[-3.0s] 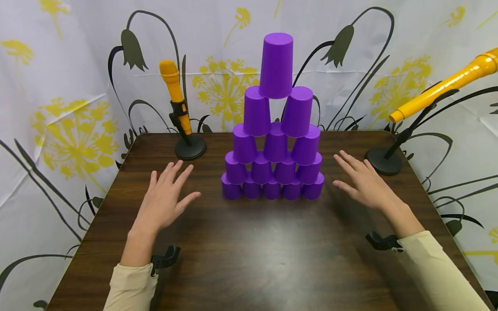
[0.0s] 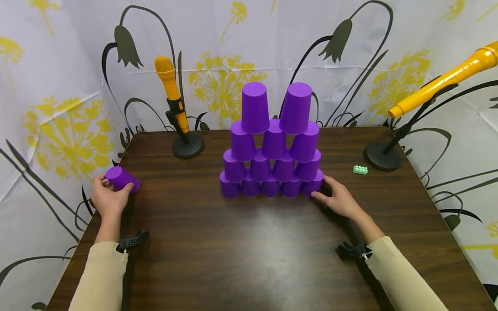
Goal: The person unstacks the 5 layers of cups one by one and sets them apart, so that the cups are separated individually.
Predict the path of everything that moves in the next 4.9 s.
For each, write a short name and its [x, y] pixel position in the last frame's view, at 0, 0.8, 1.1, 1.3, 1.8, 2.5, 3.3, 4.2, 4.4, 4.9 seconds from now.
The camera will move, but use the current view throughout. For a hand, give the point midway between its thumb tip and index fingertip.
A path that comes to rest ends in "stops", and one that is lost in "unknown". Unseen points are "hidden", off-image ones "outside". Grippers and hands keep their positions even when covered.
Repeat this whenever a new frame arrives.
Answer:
purple plastic cup: [254, 108] [254, 108] [254, 108] [254, 108] [254, 108] [247, 107] [147, 174] [140, 181] stops
left hand: [111, 178] [85, 161] [139, 120] [192, 112] [239, 99] [236, 100] [138, 166] [129, 175] [128, 175] [130, 151]

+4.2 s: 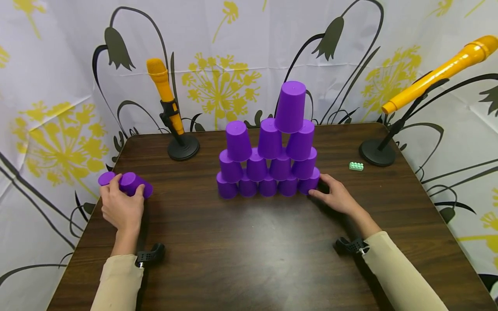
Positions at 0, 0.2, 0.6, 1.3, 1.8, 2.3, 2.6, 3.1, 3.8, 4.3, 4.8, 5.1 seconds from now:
purple plastic cup: [290, 106] [290, 106] [290, 106] [290, 106] [290, 106] [289, 106] [240, 117] [151, 168] [158, 187] stops
left hand: [125, 178] [123, 179] [124, 154] [257, 111] [284, 99] [282, 102] [226, 116] [141, 164] [146, 182] [145, 183] [140, 178] [164, 165]

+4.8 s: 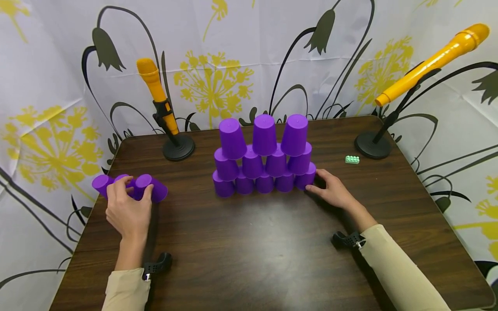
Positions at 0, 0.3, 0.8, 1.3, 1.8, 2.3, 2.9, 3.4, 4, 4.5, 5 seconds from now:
purple plastic cup: [233, 139] [233, 139] [233, 139] [233, 138] [197, 141] [176, 182] [175, 187] [174, 187] [171, 182] stops
left hand: [135, 180] [158, 166] [213, 141] [225, 136] [185, 140] [165, 178] [165, 184] [161, 183] [180, 163] [240, 141] [259, 133]

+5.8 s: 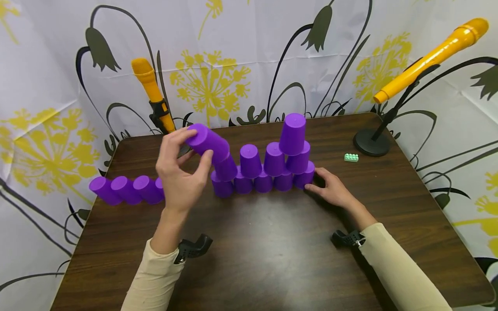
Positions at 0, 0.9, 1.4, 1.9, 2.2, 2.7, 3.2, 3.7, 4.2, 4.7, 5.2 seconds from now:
purple plastic cup: [209, 144] [192, 186] stops
purple plastic cup: [293, 134] [293, 134] [293, 134] [293, 134] [293, 134] [293, 134] [293, 134] [292, 134] [231, 148] [109, 190] [94, 212]
left hand: [195, 142] [185, 181] [184, 182] [179, 179] [181, 164] [257, 137] [285, 130] [283, 130] [217, 146] [96, 187] [77, 206]

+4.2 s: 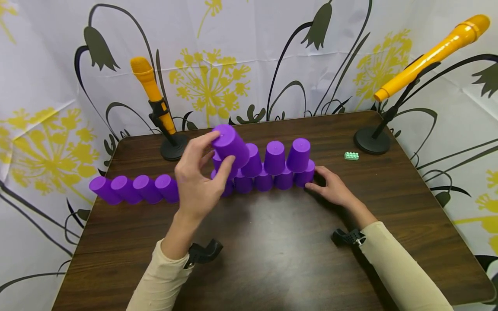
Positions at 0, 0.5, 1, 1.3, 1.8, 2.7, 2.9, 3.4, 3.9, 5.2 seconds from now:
purple plastic cup: [231, 147] [109, 190] [94, 212] stops
purple plastic cup: [219, 162] [219, 162] [219, 162] [219, 162] [219, 162] [219, 162] [219, 162] [225, 164] [187, 178] [122, 212]
left hand: [216, 145] [96, 186] [77, 205] [82, 206] [74, 208] [198, 166] [211, 161] [217, 159] [176, 176] [109, 206]

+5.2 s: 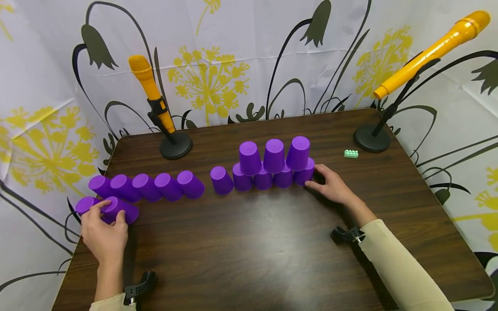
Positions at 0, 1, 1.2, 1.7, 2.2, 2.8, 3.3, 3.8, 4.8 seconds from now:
purple plastic cup: [250, 158] [250, 158] [250, 158] [250, 158] [250, 158] [247, 160] [194, 184] [143, 209] [144, 209]
left hand: [109, 205] [114, 190] [151, 182] [223, 165] [241, 155] [239, 157] [184, 183] [134, 203] [133, 203]

